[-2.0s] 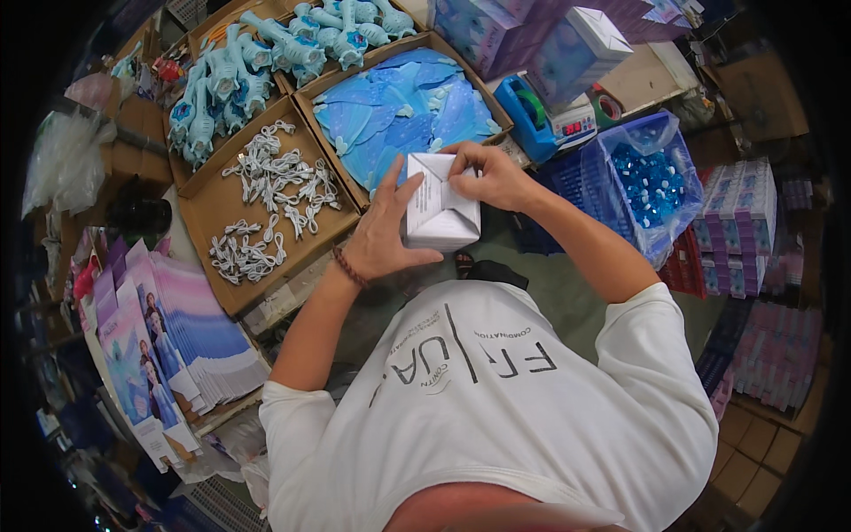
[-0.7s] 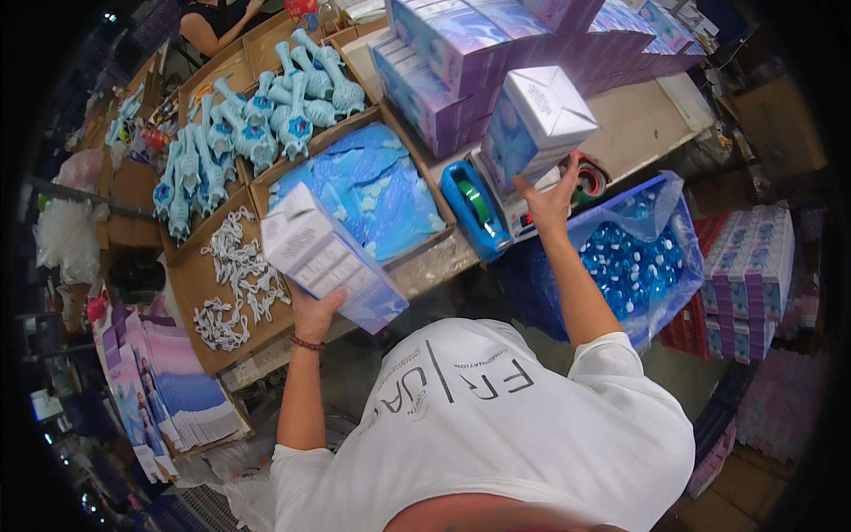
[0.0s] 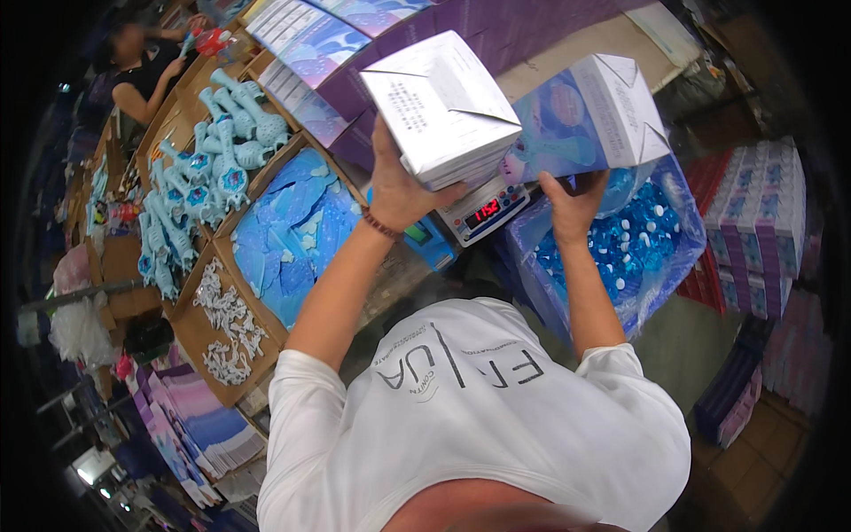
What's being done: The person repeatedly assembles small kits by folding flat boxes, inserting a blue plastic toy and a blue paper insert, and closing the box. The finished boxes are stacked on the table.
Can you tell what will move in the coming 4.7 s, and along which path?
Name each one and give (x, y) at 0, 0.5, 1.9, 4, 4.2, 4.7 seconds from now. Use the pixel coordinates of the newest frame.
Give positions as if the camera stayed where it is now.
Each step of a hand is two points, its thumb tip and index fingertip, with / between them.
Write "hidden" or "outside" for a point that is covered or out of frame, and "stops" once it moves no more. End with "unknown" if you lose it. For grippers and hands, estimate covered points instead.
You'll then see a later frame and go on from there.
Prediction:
purple and blue Frozen toy box: (436, 117) (456, 127) (285, 92) (322, 110) stops
purple and blue Frozen toy box: (582, 120) (608, 184) (592, 131) (596, 125) (495, 62) outside
left hand: (449, 196)/(405, 126) (458, 211)/(398, 125) (256, 99)/(275, 89) outside (329, 3)/(322, 3) (269, 232)/(270, 224)
right hand: (538, 177)/(596, 146) (571, 226)/(625, 205) (591, 170)/(617, 156) (596, 183)/(635, 148) (540, 119)/(552, 54) outside

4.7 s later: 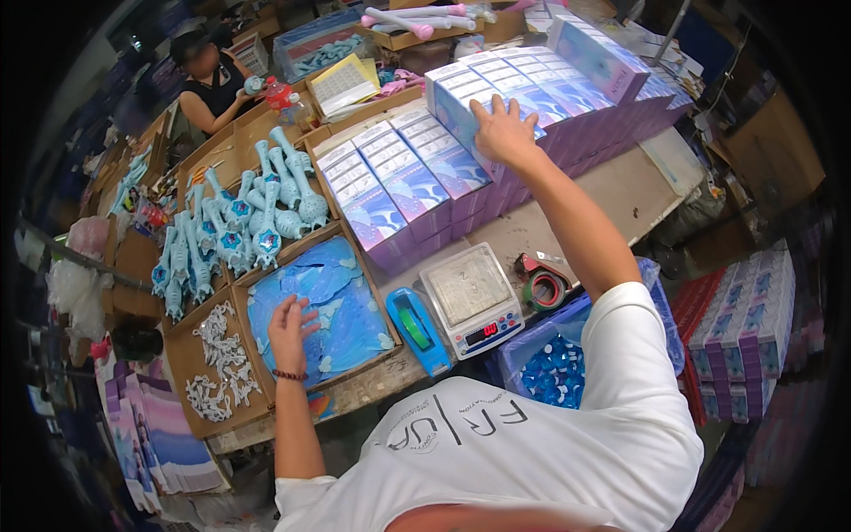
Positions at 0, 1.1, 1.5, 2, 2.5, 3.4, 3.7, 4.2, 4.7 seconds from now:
purple and blue Frozen toy box: (464, 117) (448, 137) stops
purple and blue Frozen folding carton: (129, 446) (121, 479) (117, 470) (90, 441) (273, 429) (288, 421) (297, 434) (225, 482) (229, 489)
left hand: (295, 304)/(295, 296) (152, 445)/(135, 440) (140, 450)/(137, 446) (90, 436)/(86, 429) (285, 412)/(282, 408) (341, 413)/(325, 379) (303, 448)/(280, 391) (233, 443)/(218, 396) (240, 446)/(228, 400)
right hand: (486, 132)/(477, 103) (392, 240)/(390, 205) (328, 377)/(318, 352) (321, 423)/(311, 409) (343, 417)/(355, 380) (361, 400)/(371, 396) (373, 387)/(350, 371) (260, 459)/(249, 428) (259, 442)/(246, 422)

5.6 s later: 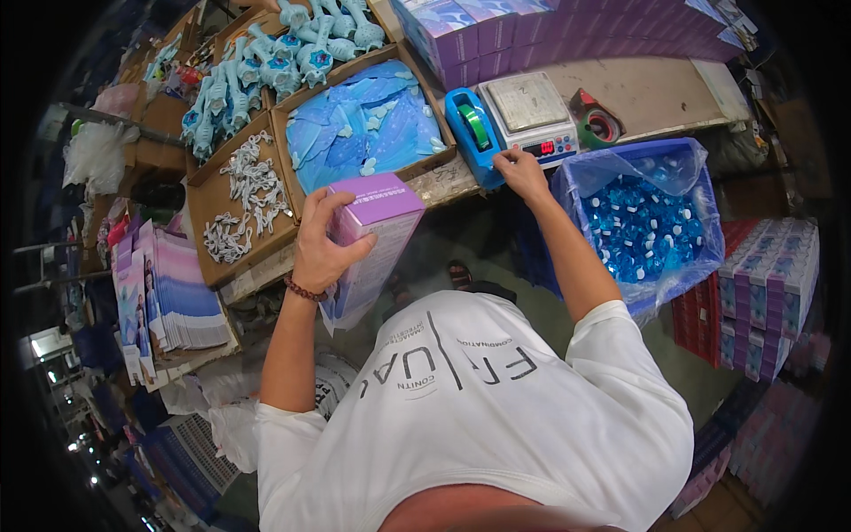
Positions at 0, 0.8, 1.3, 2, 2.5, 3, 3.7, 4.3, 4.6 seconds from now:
purple and blue Frozen folding carton: (366, 246) (269, 284) (223, 307) (220, 302) (233, 294) (223, 300) (215, 281) (245, 235) (249, 247)
light blue plastic toy wand: hidden hidden hidden hidden hidden hidden (200, 121) (248, 57) (261, 53)
left hand: (366, 239)/(348, 197) (289, 295)/(264, 276) (244, 315)/(216, 305) (245, 312)/(214, 303) (251, 310)/(220, 304) (243, 313)/(210, 312) (180, 306)/(174, 294) (252, 275)/(218, 257) (260, 292)/(221, 278)
right hand: (496, 157)/(498, 159) (347, 211)/(347, 217) (260, 281)/(274, 286) (248, 275)/(260, 283) (256, 272)/(270, 257) (230, 285)/(262, 283) (233, 283)/(221, 220) (252, 91)/(269, 62) (270, 81)/(291, 55)

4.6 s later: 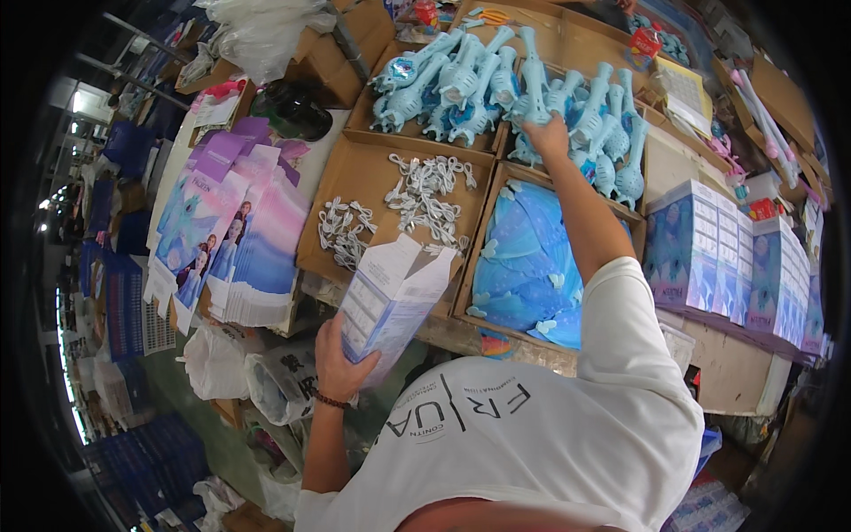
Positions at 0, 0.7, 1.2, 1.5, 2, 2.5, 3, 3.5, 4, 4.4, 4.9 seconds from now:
purple and blue Frozen folding carton: (390, 303) (398, 313) (498, 343) (541, 370) (570, 409) (568, 418) (573, 418) (572, 419) (572, 420) (562, 422) (515, 419)
light blue plastic toy wand: (533, 85) (512, 273) (563, 385) (585, 447) (609, 431) (614, 434) (613, 433) (609, 434) (604, 434) (590, 438) hidden
small translucent blue bottle: hidden hidden hidden hidden hidden hidden hidden hidden hidden (646, 439) (529, 423)
left hand: (373, 355)/(339, 313) (365, 343)/(347, 305) (440, 364)/(442, 323) (515, 388)/(536, 341) (540, 427)/(556, 398) (533, 438)/(553, 414) (540, 438)/(555, 407) unknown
right hand: (519, 124)/(553, 114) (498, 290)/(514, 261) (568, 398)/(581, 364) (545, 433)/(580, 413) (622, 418)/(638, 416) (623, 406)/(630, 416) (622, 410)/(631, 414) (625, 399)/(636, 406) (633, 399)/(636, 397) (654, 452)/(661, 438) (524, 477)/(528, 462)

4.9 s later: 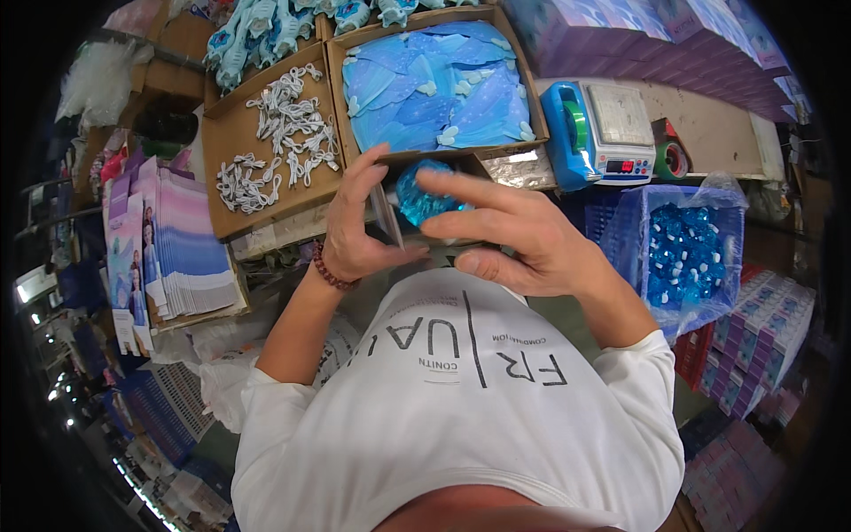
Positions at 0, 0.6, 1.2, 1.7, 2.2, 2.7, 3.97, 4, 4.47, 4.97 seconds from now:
purple and blue Frozen folding carton: (423, 210) (390, 220) (385, 210) (374, 202) (379, 201) (379, 201) (379, 201) (379, 201) (379, 201) (366, 210)
small translucent blue bottle: (425, 193) (396, 197) (375, 200) (367, 194) (373, 201) (373, 201) (373, 201) (373, 201) hidden hidden
blue wing-shaped paper insert: hidden hidden hidden hidden (459, 54) (481, 54) (464, 92) (464, 92) (464, 83) (314, 190)
coiled white cable: hidden hidden hidden hidden hidden hidden (284, 163) (282, 163) (304, 201) hidden
left hand: (421, 244)/(385, 164) (402, 263)/(368, 214) (385, 258)/(348, 211) (375, 253)/(331, 215) (323, 207)/(304, 173) (361, 107)/(370, 87) (294, 168)/(294, 164) (291, 167)/(292, 165) (293, 207)/(276, 193) (373, 254)/(300, 168)
right hand: (457, 262)/(433, 226) (433, 222)/(424, 210) (429, 179)/(425, 142) (519, 172)/(519, 155) (481, 80)/(484, 76) (506, 47)/(506, 46) (506, 75)/(511, 72) (509, 73)/(513, 73) (559, 15)/outside (386, 176)/(369, 170)

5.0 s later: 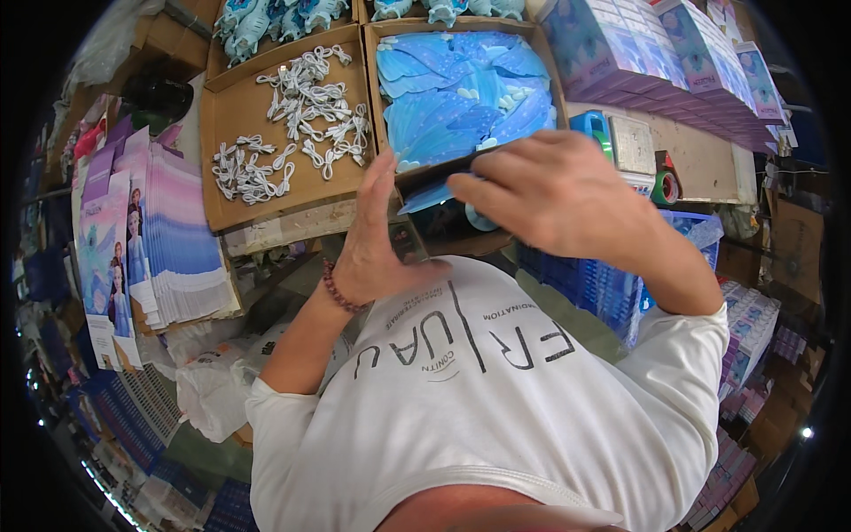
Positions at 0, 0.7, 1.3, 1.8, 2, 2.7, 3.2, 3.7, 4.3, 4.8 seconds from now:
purple and blue Frozen folding carton: (445, 219) (464, 191) (475, 198) (479, 197) (480, 196) (481, 195) (499, 200) (707, 161) (686, 153) (686, 153)
flat Frozen printed carton: (105, 266) (105, 266) (105, 266) (105, 266) (105, 266) (105, 266) (105, 266) (105, 266) (97, 266) (88, 224)
left hand: (444, 265)/(398, 165) (458, 241)/(432, 197) (467, 221)/(472, 181) (472, 216)/(475, 184) (472, 218)/(473, 202) (478, 226)/(481, 202) (476, 253)/(466, 149) (580, 203)/(573, 116) (163, 217)/(124, 203) (86, 263)/(86, 257)
right hand: (504, 195)/(488, 185) (533, 193)/(510, 151) (528, 227)/(511, 180) (504, 208)/(501, 214) (499, 214)/(501, 207) (493, 205)/(497, 187) (532, 196)/(539, 153) (715, 176)/(747, 163) (702, 141)/(725, 132) (625, 145)/(632, 125)

